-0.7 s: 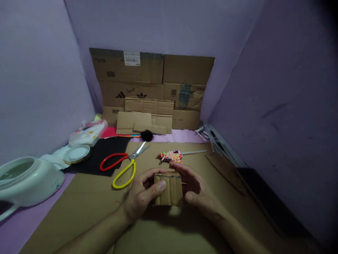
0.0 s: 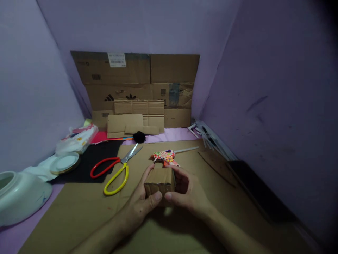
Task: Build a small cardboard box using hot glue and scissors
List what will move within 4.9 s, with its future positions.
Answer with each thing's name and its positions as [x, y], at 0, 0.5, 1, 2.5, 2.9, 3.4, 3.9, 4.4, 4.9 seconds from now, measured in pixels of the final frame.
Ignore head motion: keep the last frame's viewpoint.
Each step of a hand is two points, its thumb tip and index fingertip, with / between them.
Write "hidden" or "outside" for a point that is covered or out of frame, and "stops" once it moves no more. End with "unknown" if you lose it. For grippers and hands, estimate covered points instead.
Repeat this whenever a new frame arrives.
small cardboard box: [160, 184] [161, 186] [160, 191] [174, 171] [174, 171] [173, 172] [172, 176] [161, 190] [161, 192]
left hand: [161, 190]/[152, 163] [164, 200]/[163, 170] [163, 212]/[165, 184] [148, 184]/[146, 182] [140, 175]/[137, 174] [135, 188]/[135, 183] [137, 188]/[140, 180] [156, 208]/[155, 169] [158, 208]/[161, 185]
right hand: [163, 200]/[163, 169] [167, 202]/[163, 170] [164, 207]/[164, 175] [183, 167]/[176, 162] [184, 167]/[178, 161] [183, 169]/[178, 163] [180, 173]/[173, 166] [163, 199]/[161, 173] [164, 208]/[161, 177]

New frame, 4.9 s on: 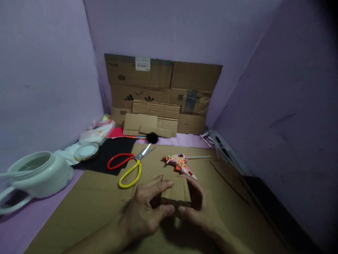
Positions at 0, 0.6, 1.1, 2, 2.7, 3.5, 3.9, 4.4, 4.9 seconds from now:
small cardboard box: [176, 193] [173, 202] [169, 203] [167, 208] [181, 187] [176, 197] [176, 192] [174, 192] [174, 196]
left hand: [172, 208]/[176, 187] [160, 219]/[173, 176] [166, 221]/[170, 174] [164, 227]/[173, 187] [160, 185]/[161, 163] [161, 201]/[177, 184] [153, 195]/[173, 178] [166, 189]/[162, 169] [172, 199]/[171, 171]
right hand: [178, 209]/[177, 179] [176, 219]/[176, 194] [177, 214]/[170, 205] [180, 219]/[170, 219] [188, 180]/[177, 179] [181, 180]/[172, 185] [182, 182]/[184, 184] [181, 190]/[184, 178] [180, 200]/[169, 183]

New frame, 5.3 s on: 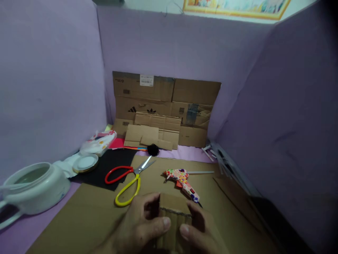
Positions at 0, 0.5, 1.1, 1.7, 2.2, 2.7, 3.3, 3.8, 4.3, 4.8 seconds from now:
small cardboard box: [174, 222] [174, 219] [176, 211] [169, 211] [166, 205] [158, 199] [157, 195] [156, 197] [155, 202] [156, 202]
colorful patterned hot glue gun: [180, 177] [180, 177] [180, 177] [180, 177] [180, 177] [195, 168] [187, 198] [191, 199] stops
left hand: [172, 221]/[179, 199] [173, 223]/[183, 200] [174, 209]/[175, 190] [170, 201]/[164, 188] [164, 196]/[160, 186] [157, 189]/[153, 180] [160, 189]/[151, 176] [159, 193]/[152, 179] [159, 197]/[154, 189] [158, 200]/[155, 192]
right hand: [183, 230]/[169, 205] [184, 223]/[172, 200] [182, 208]/[171, 194] [172, 205]/[165, 203] [182, 185]/[190, 190] [184, 184]/[185, 177] [186, 214]/[178, 194] [190, 211]/[181, 192] [188, 214]/[180, 196] [188, 213]/[179, 198]

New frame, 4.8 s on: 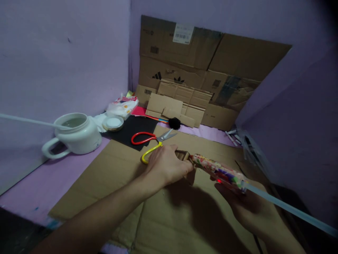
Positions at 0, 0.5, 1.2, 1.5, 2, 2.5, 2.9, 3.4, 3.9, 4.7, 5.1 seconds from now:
small cardboard box: [184, 167] [185, 168] [184, 166] [184, 165] [183, 165] [183, 164] [183, 164] [193, 170] [198, 170] [205, 171] [206, 172]
colorful patterned hot glue gun: [219, 172] [220, 173] [220, 174] [221, 174] [222, 174] [223, 173] [226, 170] [211, 153] [217, 152] stops
left hand: [187, 165]/[182, 158] [189, 166]/[183, 160] [188, 163]/[182, 159] [188, 162]/[182, 158] [188, 160]/[179, 146] [187, 159]/[176, 144] [187, 158]/[176, 144] [195, 164]/[187, 151] [201, 168]/[190, 150] [203, 179]/[201, 161] [203, 182]/[202, 163]

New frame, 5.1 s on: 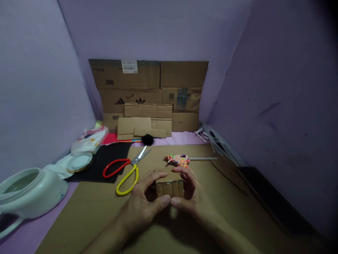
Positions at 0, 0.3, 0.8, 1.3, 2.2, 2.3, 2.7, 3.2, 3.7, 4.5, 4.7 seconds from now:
small cardboard box: [170, 187] [170, 188] [172, 190] [171, 187] [170, 195] [170, 194] [170, 195] stops
left hand: [169, 198]/[168, 178] [169, 198]/[169, 178] [170, 197]/[170, 177] [169, 194]/[169, 173] [166, 196]/[164, 178] [168, 205]/[165, 178] [166, 219]/[168, 184] [169, 217]/[167, 185] [170, 219]/[166, 185] [168, 215]/[165, 183] [168, 216]/[165, 185]
right hand: [171, 204]/[174, 172] [172, 204]/[174, 172] [172, 202]/[176, 174] [172, 201]/[175, 175] [170, 214]/[172, 182] [170, 212]/[172, 182] [170, 214]/[172, 182] [172, 216]/[174, 185] stops

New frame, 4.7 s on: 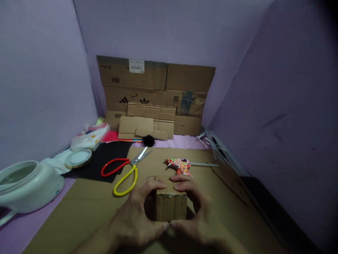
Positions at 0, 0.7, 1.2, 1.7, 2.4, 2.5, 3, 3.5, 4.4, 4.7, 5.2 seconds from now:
left hand: [167, 222]/[166, 188] [164, 217]/[166, 187] [168, 210]/[166, 189] [166, 211]/[166, 191] [166, 206]/[166, 189] [166, 206]/[165, 189] [167, 201]/[165, 185] [165, 204]/[164, 185] [165, 201]/[170, 188] [162, 199]/[170, 188] [160, 200]/[168, 189]
right hand: [170, 225]/[176, 191] [169, 222]/[175, 190] [176, 209]/[176, 192] [174, 207]/[178, 193] [175, 209]/[179, 193] [175, 209]/[179, 193] [174, 204]/[175, 188] [171, 204]/[169, 180] [175, 205]/[172, 183] [176, 204]/[173, 184] [174, 206]/[173, 186]

